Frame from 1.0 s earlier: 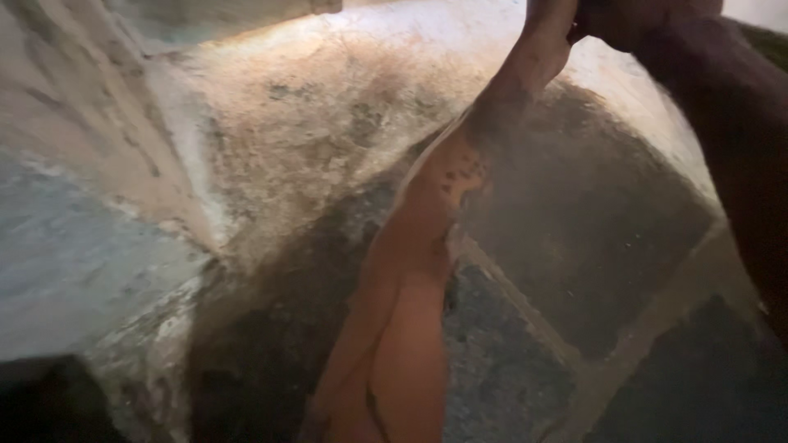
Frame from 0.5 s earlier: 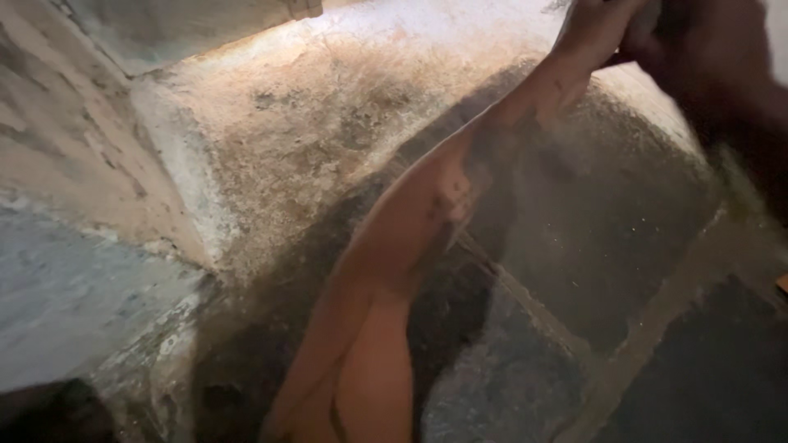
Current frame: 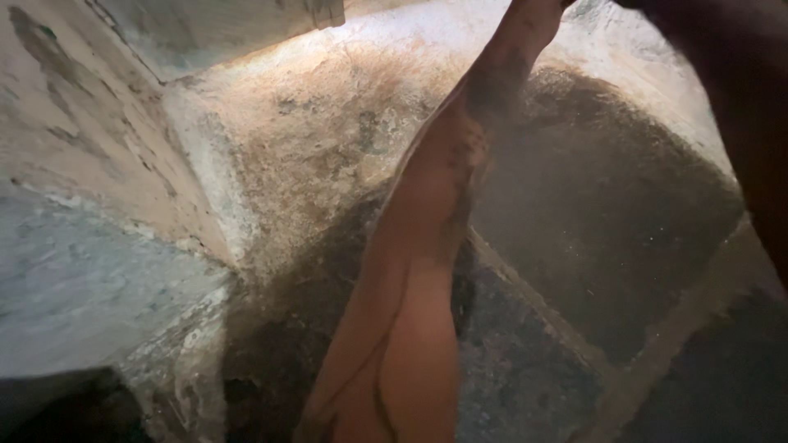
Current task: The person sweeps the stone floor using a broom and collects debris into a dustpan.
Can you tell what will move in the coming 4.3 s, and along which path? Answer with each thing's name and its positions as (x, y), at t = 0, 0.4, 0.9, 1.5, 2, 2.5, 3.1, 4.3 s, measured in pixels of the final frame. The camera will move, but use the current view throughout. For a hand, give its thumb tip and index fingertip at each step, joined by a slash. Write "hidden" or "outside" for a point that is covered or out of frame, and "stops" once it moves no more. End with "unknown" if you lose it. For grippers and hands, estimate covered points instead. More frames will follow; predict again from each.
grass broom with pink handle: hidden hidden (583, 14) (637, 40) (685, 63) (693, 88) (656, 150) (622, 104)
left hand: outside outside/(665, 8) outside outside/(657, 2) (685, 38)/(671, 55) (676, 49)/(662, 74) (657, 100)/(588, 127) (591, 50)/(580, 68)
right hand: (580, 20)/(597, 7) (714, 64)/(733, 57) (563, 23)/(579, 9) (648, 31)/(678, 6) (658, 89)/(702, 54) (689, 126)/(717, 93) (655, 181)/(674, 166) (630, 131)/(647, 118)

